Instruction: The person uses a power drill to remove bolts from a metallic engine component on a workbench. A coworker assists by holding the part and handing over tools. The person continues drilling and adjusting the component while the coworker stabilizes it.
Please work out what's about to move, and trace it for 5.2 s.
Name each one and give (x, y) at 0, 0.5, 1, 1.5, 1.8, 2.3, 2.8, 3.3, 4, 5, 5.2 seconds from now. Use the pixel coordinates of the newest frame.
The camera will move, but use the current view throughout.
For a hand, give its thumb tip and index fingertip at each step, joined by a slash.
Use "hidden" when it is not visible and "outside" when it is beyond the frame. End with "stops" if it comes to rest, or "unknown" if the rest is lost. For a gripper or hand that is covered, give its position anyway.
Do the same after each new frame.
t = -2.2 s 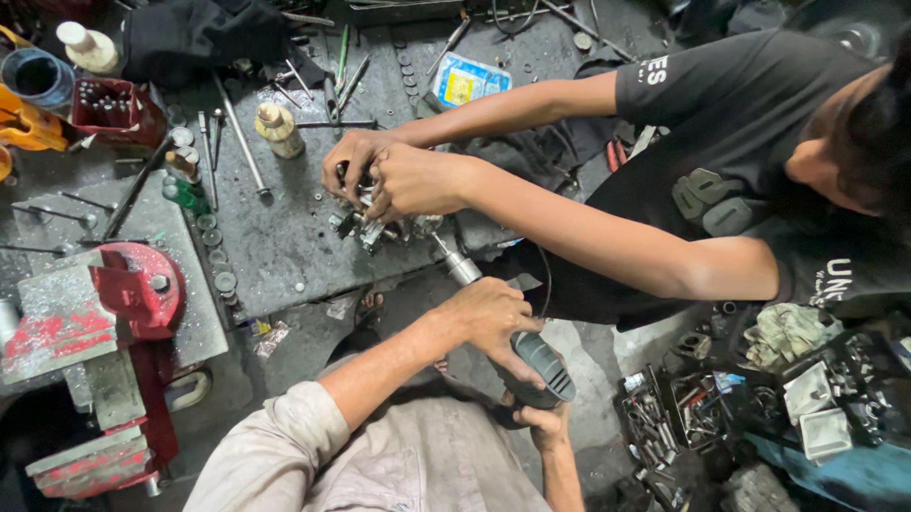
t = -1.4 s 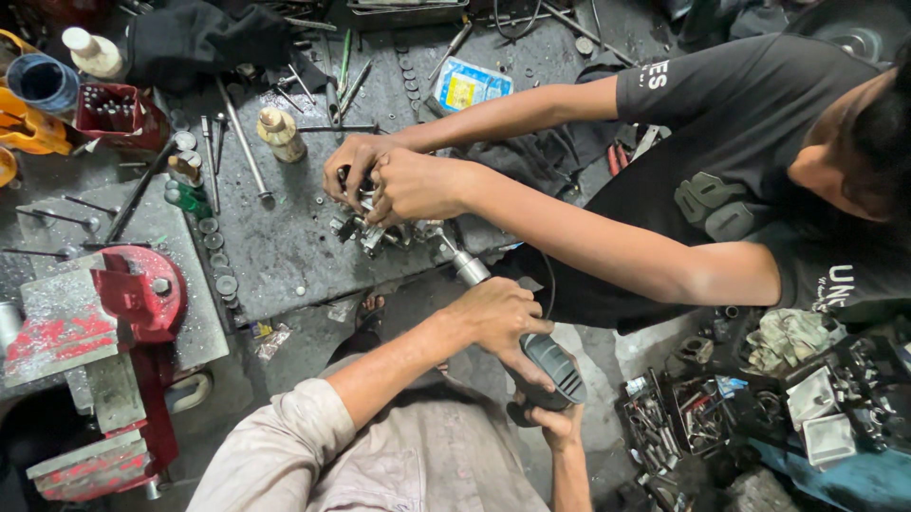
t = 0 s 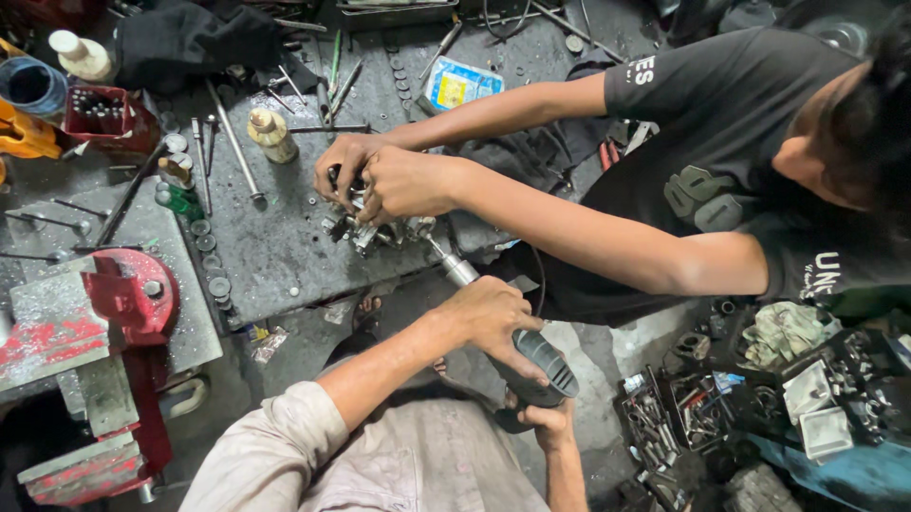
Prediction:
gray power drill: (515, 343) (528, 351) (517, 349) (514, 349) (514, 352) (527, 359) (514, 351) (516, 348) (513, 345) (509, 350) (524, 352)
left hand: (533, 385)/(533, 326) (551, 394)/(533, 338) (519, 396)/(527, 336) (514, 396)/(525, 339) (515, 394)/(525, 337) (530, 405)/(534, 348) (512, 393)/(522, 334) (515, 393)/(525, 333) (518, 389)/(524, 331) (509, 393)/(520, 336) (530, 398)/(527, 342)
right hand: (526, 415)/(519, 380) (538, 424)/(529, 394) (520, 418)/(538, 356) (518, 418)/(537, 356) (514, 419)/(534, 358) (526, 427)/(550, 365) (520, 417)/(544, 354) (522, 415)/(546, 353) (519, 413)/(540, 350) (510, 417)/(537, 354) (525, 424)/(548, 361)

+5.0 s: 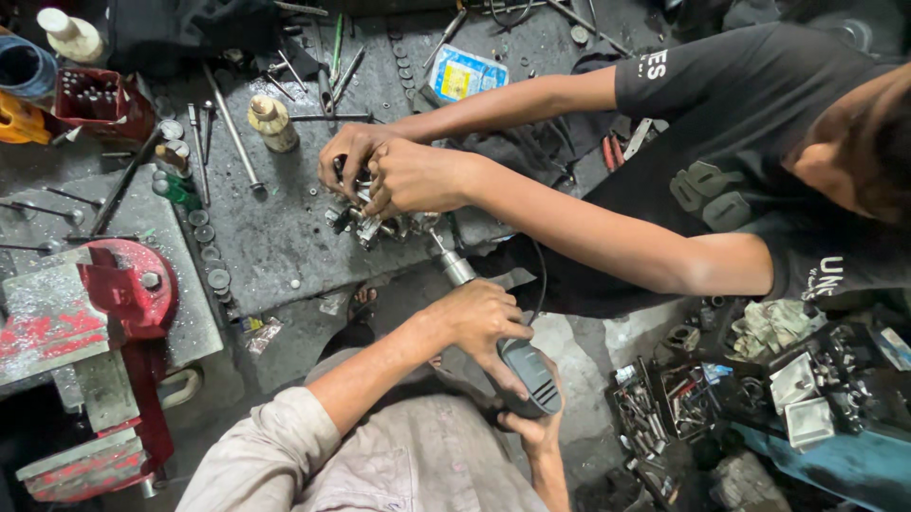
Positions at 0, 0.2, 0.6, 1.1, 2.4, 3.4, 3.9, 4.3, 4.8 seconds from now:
left hand: (508, 392)/(520, 335) (529, 398)/(527, 341) (521, 388)/(524, 334) (509, 391)/(520, 336) (503, 390)/(519, 336) (503, 392)/(520, 337) (506, 389)/(521, 332) (514, 386)/(527, 327) (517, 382)/(525, 323)

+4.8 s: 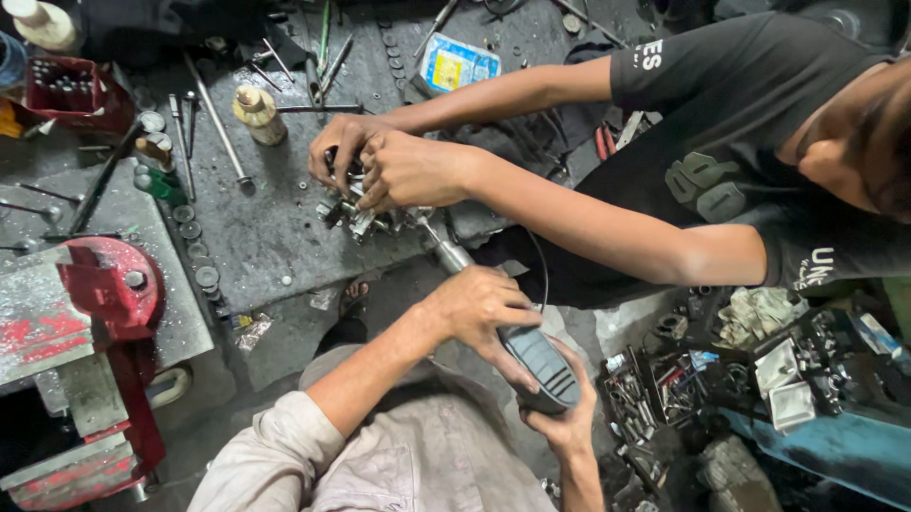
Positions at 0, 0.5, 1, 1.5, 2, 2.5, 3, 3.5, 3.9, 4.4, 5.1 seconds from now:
right hand: (525, 409)/(549, 342) (529, 404)/(551, 336) (532, 398)/(554, 335) (526, 408)/(550, 344) (518, 403)/(539, 341) (512, 406)/(533, 343) (512, 405)/(530, 341) (512, 406)/(531, 343) (514, 409)/(534, 345) stops

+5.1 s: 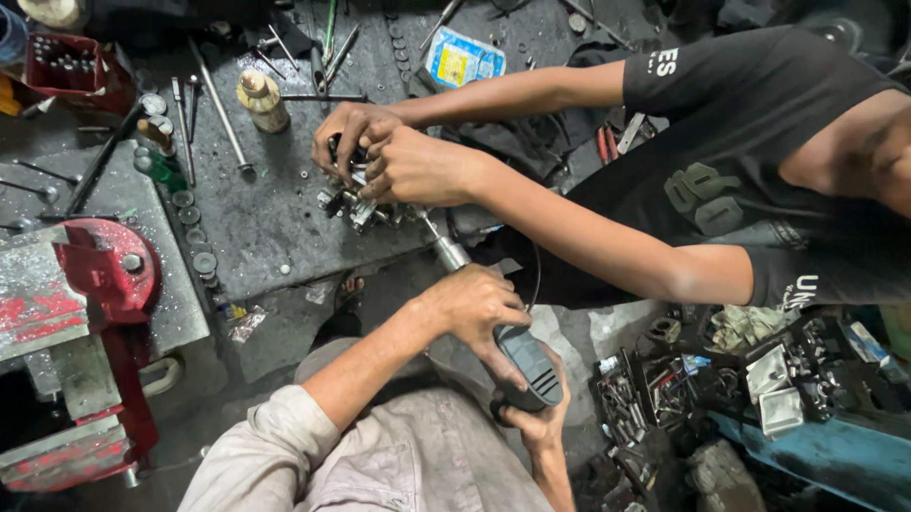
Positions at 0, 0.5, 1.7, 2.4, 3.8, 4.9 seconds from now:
gray power drill: (505, 336) (510, 328) (522, 347) (513, 340) stops
left hand: (508, 383)/(518, 325) (511, 379)/(522, 321) (525, 394)/(529, 336) (513, 385)/(527, 326) (532, 378)/(536, 320) (523, 378)/(529, 320)
right hand: (508, 409)/(532, 343) (511, 404)/(536, 342) (522, 417)/(546, 356) (512, 406)/(540, 348) (525, 401)/(545, 338) (520, 402)/(537, 340)

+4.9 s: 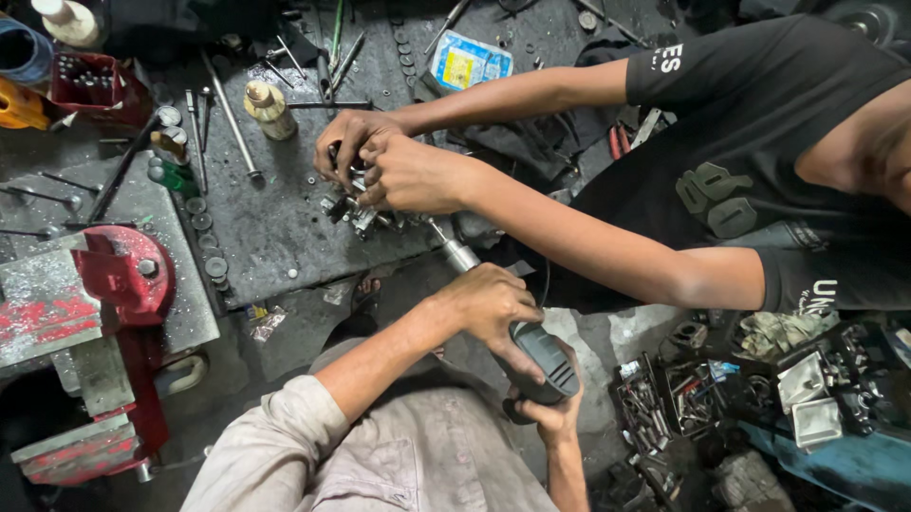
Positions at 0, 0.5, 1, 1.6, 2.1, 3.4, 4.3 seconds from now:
gray power drill: (520, 333) (517, 337) (509, 336) (524, 338) (520, 336) (520, 332) (529, 350)
left hand: (525, 378)/(531, 319) (518, 381)/(528, 324) (509, 381)/(519, 327) (523, 388)/(528, 330) (523, 381)/(530, 327) (525, 375)/(533, 321) (540, 392)/(530, 339)
right hand: (525, 402)/(543, 339) (515, 405)/(543, 345) (508, 407)/(535, 346) (518, 415)/(551, 351) (523, 407)/(549, 347) (519, 401)/(545, 340) (539, 423)/(549, 353)

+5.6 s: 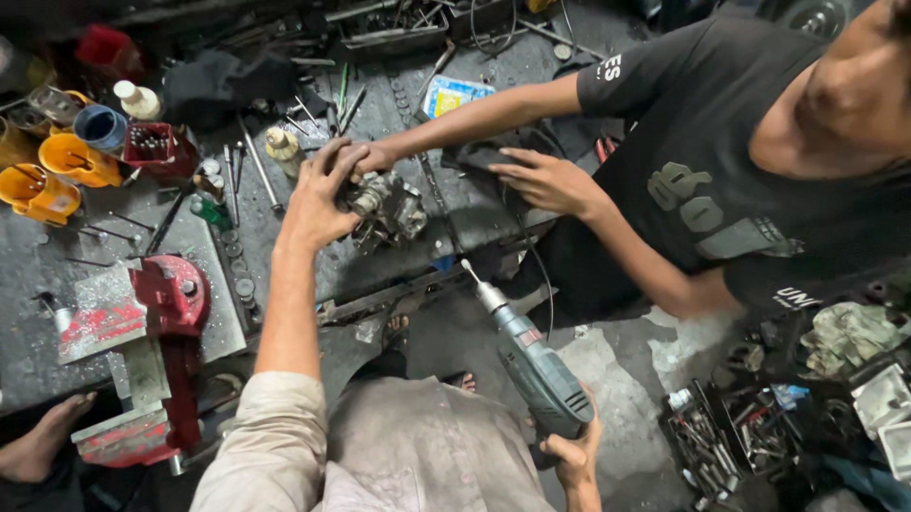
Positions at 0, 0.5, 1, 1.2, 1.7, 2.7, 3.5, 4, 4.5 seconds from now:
gray power drill: (537, 363) (534, 361) (540, 359) (539, 361) (547, 359) (556, 366) (547, 359) (525, 349) (494, 314)
metal engine component: (382, 208) (359, 224) (347, 237) (348, 240) (356, 232) (381, 178) (392, 172) (360, 186) (360, 186)
left hand: (363, 213)/(365, 147) (325, 225)/(298, 186) (312, 274)/(291, 228) (320, 297)/(322, 248) (359, 262)/(359, 231) (400, 216)/(370, 209) (407, 211)/(364, 176) (450, 295)/(442, 265) (489, 351)/(485, 287)
right hand: (550, 443)/(565, 380) (548, 439)/(563, 375) (561, 431)/(567, 368) (558, 436)/(565, 374) (558, 440)/(568, 384) (564, 447)/(576, 388) (556, 436)/(574, 374) (553, 425)/(569, 356) (527, 385)/(542, 316)

